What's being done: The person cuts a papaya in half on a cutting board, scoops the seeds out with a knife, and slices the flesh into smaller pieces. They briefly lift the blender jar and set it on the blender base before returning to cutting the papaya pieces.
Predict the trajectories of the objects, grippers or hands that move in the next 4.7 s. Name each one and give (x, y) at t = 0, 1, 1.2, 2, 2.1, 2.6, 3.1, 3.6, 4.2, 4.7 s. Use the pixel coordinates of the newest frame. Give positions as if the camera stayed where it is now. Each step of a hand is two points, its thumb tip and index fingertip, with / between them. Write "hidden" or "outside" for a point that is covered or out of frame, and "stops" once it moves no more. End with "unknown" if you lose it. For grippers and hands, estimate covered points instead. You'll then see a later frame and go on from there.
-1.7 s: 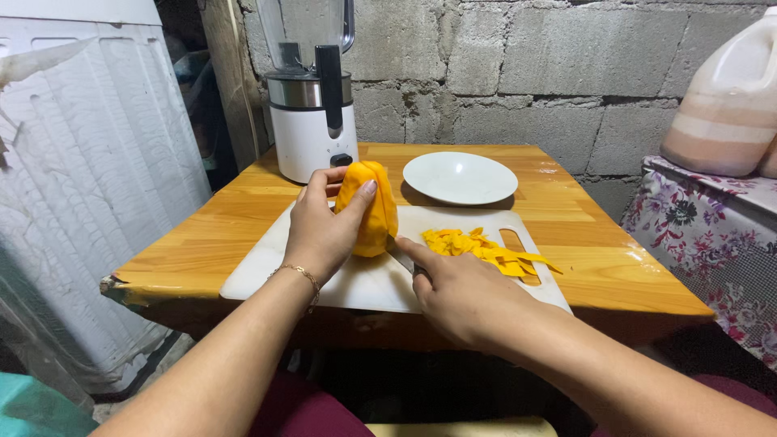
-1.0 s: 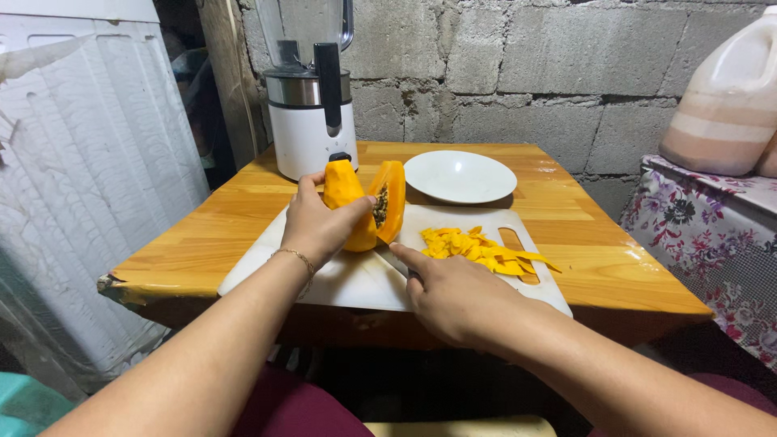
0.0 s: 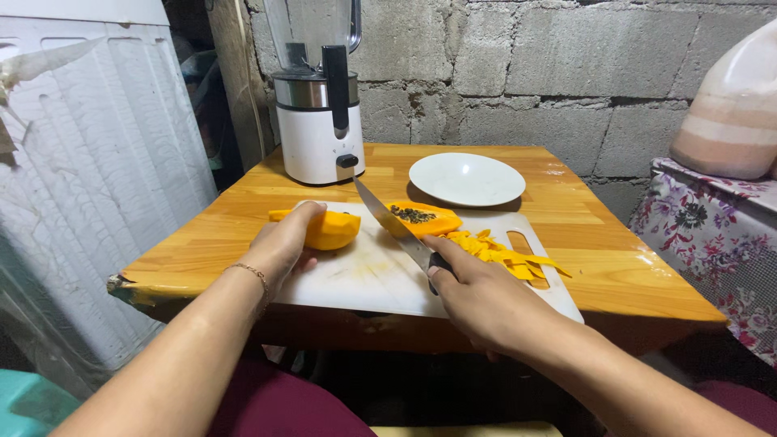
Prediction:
black-handled kitchen knife: (410, 243) (426, 247) (430, 240) (480, 226) (481, 226) (490, 229) (493, 227) (483, 225) (469, 228) (451, 244)
peeled papaya half: (424, 220) (424, 220) (424, 220) (430, 221) (431, 222) (426, 222) (430, 221) (404, 213) stops
left hand: (319, 202)/(311, 234) (364, 263)/(292, 215) (376, 261)/(318, 196) (429, 252)/(412, 172) (427, 253)/(413, 175) (427, 249)/(405, 179) (434, 247)/(412, 183) (421, 224)/(373, 183) (458, 228)/(415, 164) (367, 245)/(272, 183)
right hand: (428, 274)/(427, 241) (434, 295)/(441, 243) (441, 291)/(450, 234) (483, 270)/(499, 224) (485, 271)/(501, 228) (491, 271)/(506, 228) (494, 269)/(505, 230) (484, 263)/(493, 224) (473, 270)/(483, 236) (459, 295)/(463, 249)

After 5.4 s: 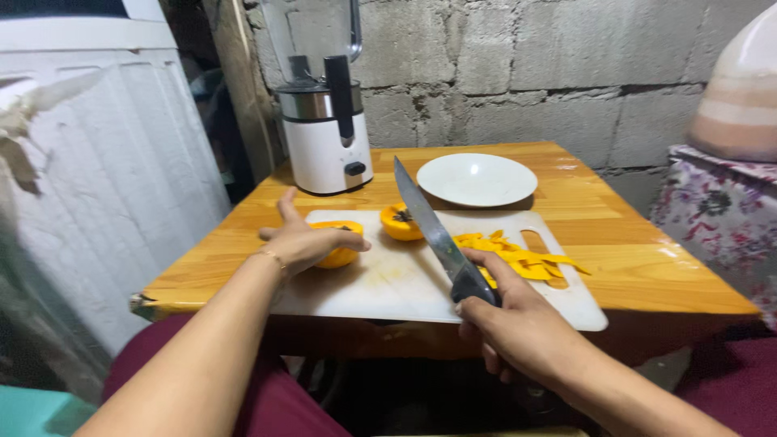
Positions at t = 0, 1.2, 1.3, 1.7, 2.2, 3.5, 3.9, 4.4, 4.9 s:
black-handled kitchen knife: (449, 252) (443, 249) (443, 251) (447, 253) (448, 252) (433, 247) (434, 252) stops
peeled papaya half: (331, 244) (323, 241) (321, 238) (326, 246) (375, 268) (379, 257) stops
left hand: (362, 245)/(283, 193) (366, 242)/(346, 234) (364, 240)/(346, 234) (362, 251)/(342, 247) (427, 269)/(371, 209) (348, 234)/(362, 248) (348, 233)/(355, 248) (400, 261)/(353, 252) (409, 263)/(367, 270)
right hand: (459, 304)/(463, 256) (449, 299)/(457, 254) (449, 298)/(454, 250) (454, 301)/(456, 251) (467, 294)/(464, 254) (483, 286)/(484, 260) (489, 291)/(486, 263) (495, 297)/(484, 268) (499, 301)/(501, 280)

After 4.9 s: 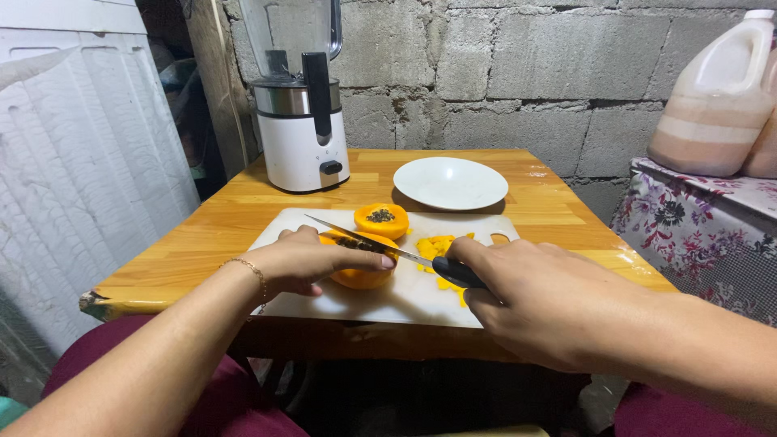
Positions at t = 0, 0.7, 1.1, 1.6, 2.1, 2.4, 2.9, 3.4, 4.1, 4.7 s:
black-handled kitchen knife: (410, 257) (413, 245) (409, 257) (410, 254) (411, 253) (410, 255) (411, 258) (413, 257) (426, 256) (420, 258)
left hand: (386, 263)/(345, 270) (382, 263)/(348, 265) (380, 263)/(332, 264) (386, 265)/(347, 269) (385, 266)/(343, 272) (387, 266)/(347, 267) (383, 268)/(334, 275) (387, 270)/(323, 273) (390, 257)/(339, 247) (387, 253)/(350, 243)
right hand: (473, 302)/(476, 281) (466, 287)/(465, 263) (464, 293)/(461, 270) (470, 292)/(461, 267) (469, 285)/(473, 274) (467, 286)/(468, 274) (478, 301)/(460, 275) (485, 301)/(470, 278) (464, 289)/(458, 270) (460, 291)/(451, 271)

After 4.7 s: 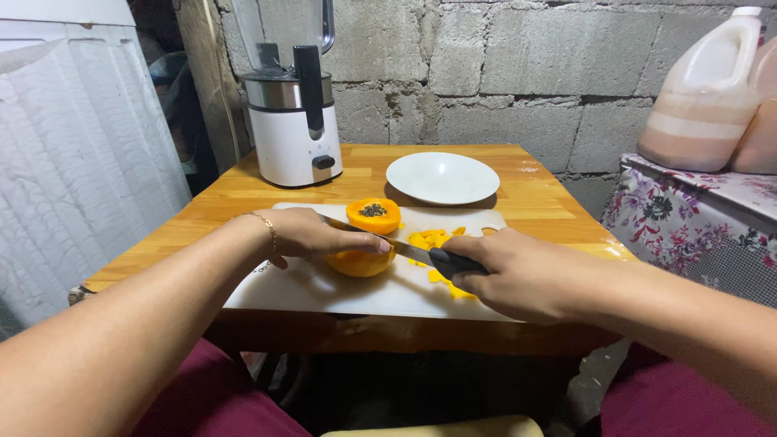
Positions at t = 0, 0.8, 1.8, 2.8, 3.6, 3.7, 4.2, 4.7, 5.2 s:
black-handled kitchen knife: (415, 252) (418, 255) (423, 264) (483, 248) (493, 247) (493, 249) (497, 247) (463, 260) (462, 267)
peeled papaya half: (358, 255) (360, 253) (352, 256) (333, 252) (333, 252) (333, 252) (333, 252) (352, 256) (353, 254)
left hand: (382, 248)/(346, 238) (382, 245)/(345, 238) (364, 261)/(313, 256) (435, 239)/(425, 196) (449, 252)/(438, 222) (442, 257)/(432, 238) (422, 264)/(387, 183) (382, 279)/(311, 191) (386, 277)/(317, 185)
right hand: (454, 285)/(446, 266) (453, 286)/(444, 266) (466, 299)/(456, 275) (513, 278)/(505, 275) (511, 273)/(505, 271) (510, 275)/(504, 271) (517, 273)/(511, 272) (481, 293)/(481, 285) (487, 303)/(487, 286)

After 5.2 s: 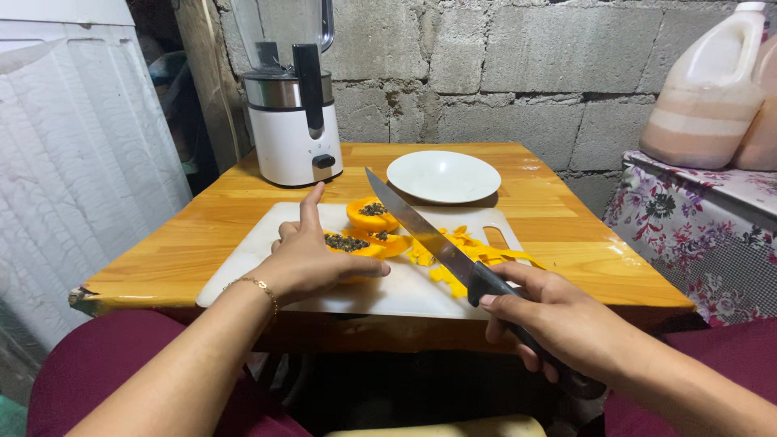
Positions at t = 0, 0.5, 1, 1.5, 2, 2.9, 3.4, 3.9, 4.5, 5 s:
black-handled kitchen knife: (459, 265) (445, 266) (416, 247) (406, 255) (408, 259) (408, 257) (407, 261) (400, 265) (401, 271) (400, 273)
left hand: (383, 275)/(313, 183) (382, 271)/(313, 183) (372, 263)/(292, 186) (370, 263)/(282, 186) (373, 259)/(301, 198) (372, 258)/(308, 207) (365, 257)/(303, 217) (365, 259)/(302, 220) (363, 255)/(302, 229) (363, 253)/(303, 229)
right hand: (484, 300)/(484, 283) (470, 306)/(467, 286) (445, 281)/(448, 259) (453, 295)/(455, 269) (452, 302)/(454, 282) (445, 295)/(447, 283) (442, 299)/(445, 283) (434, 302)/(443, 292) (429, 302)/(426, 275) (430, 303)/(430, 278)

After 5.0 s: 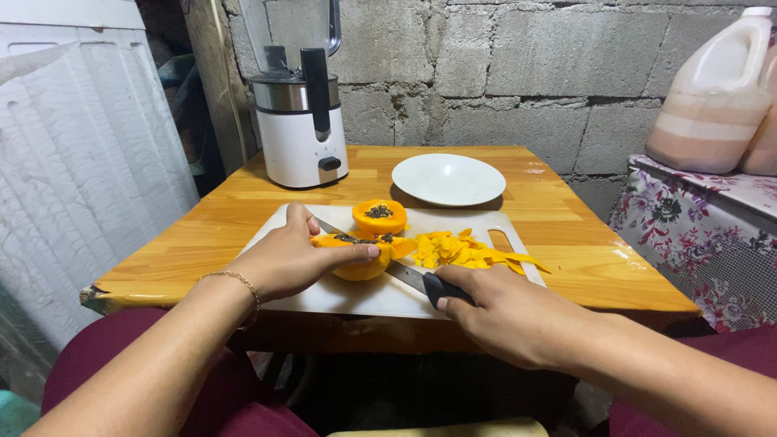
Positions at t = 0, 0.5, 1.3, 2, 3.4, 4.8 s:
black-handled kitchen knife: (408, 276) (407, 274) (438, 286) (450, 241) (385, 197) (379, 198)
peeled papaya half: (353, 256) (354, 255) (354, 251) (319, 243) (314, 238) (314, 238)
papaya wedge with seeds: (398, 246) (398, 246) (398, 246) (398, 246) (373, 250) (370, 251)
left hand: (371, 255)/(311, 231) (370, 254)/(309, 234) (389, 269)/(324, 217) (347, 257)/(299, 197) (375, 275)/(368, 261) (362, 280)/(341, 260)
right hand: (437, 306)/(437, 281) (431, 298)/(427, 270) (481, 315)/(469, 285) (481, 273)/(473, 256) (389, 253)/(400, 250) (388, 256)/(402, 255)

